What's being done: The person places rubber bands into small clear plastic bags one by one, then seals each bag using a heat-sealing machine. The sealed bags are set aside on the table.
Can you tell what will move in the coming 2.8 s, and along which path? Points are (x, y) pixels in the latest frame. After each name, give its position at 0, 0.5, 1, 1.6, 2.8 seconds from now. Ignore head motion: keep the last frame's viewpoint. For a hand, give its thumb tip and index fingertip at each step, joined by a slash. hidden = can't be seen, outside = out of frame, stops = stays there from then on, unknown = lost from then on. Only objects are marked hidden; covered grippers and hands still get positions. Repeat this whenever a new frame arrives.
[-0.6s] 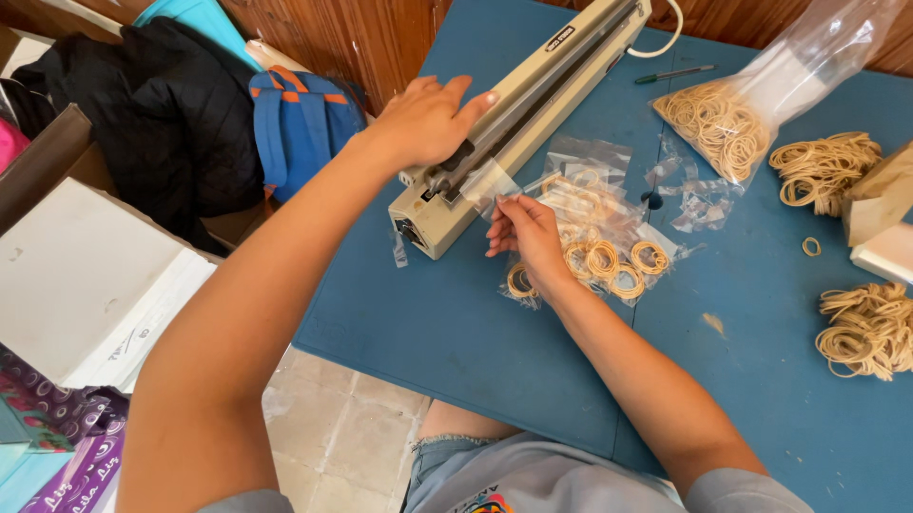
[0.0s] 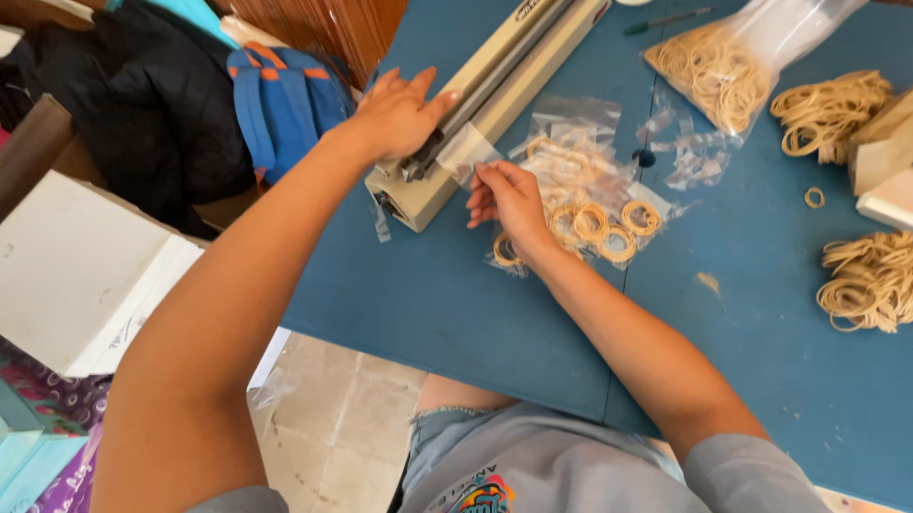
small clear plastic bag: (469, 158) (468, 155) (473, 152) (474, 151) (522, 160)
right hand: (478, 164)/(473, 188) (479, 165)/(474, 187) (480, 164)/(477, 187) (493, 156)/(491, 176) (548, 171)/(555, 194)

